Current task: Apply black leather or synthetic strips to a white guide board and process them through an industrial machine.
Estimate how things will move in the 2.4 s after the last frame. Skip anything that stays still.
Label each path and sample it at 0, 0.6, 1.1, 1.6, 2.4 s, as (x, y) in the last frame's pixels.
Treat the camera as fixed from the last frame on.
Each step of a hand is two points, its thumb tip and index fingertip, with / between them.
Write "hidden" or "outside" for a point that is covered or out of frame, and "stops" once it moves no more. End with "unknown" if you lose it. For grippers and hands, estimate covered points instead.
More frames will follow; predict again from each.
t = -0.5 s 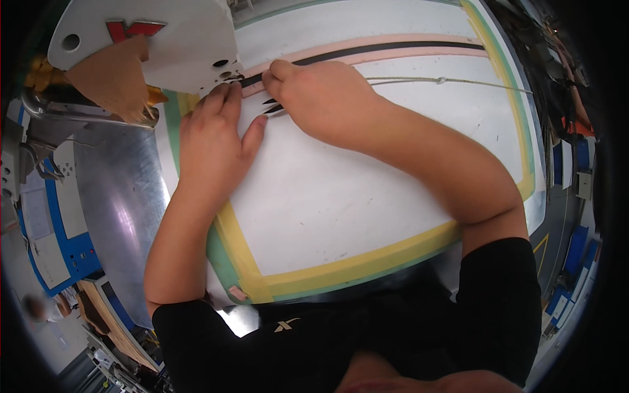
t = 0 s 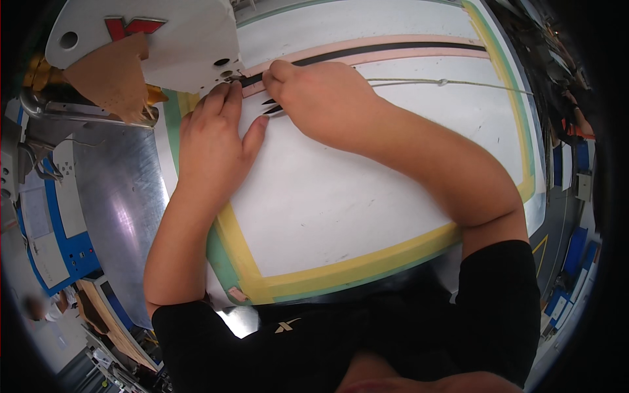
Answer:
black thread snips: (275, 106) (272, 106) (268, 104) (295, 83) (328, 69)
long black strip: (359, 50) (357, 49) (359, 49) (337, 50) (296, 60)
white guide board with taped edges: (349, 167) (349, 167) (352, 158) (341, 148) (317, 148)
left hand: (254, 119)/(235, 84) (254, 121)/(234, 84) (256, 119)/(238, 84) (251, 116)/(226, 88) (230, 124)/(198, 101)
right hand: (301, 100)/(284, 86) (297, 100)/(283, 92) (287, 98)/(271, 87) (317, 81)/(297, 68) (351, 73)/(326, 60)

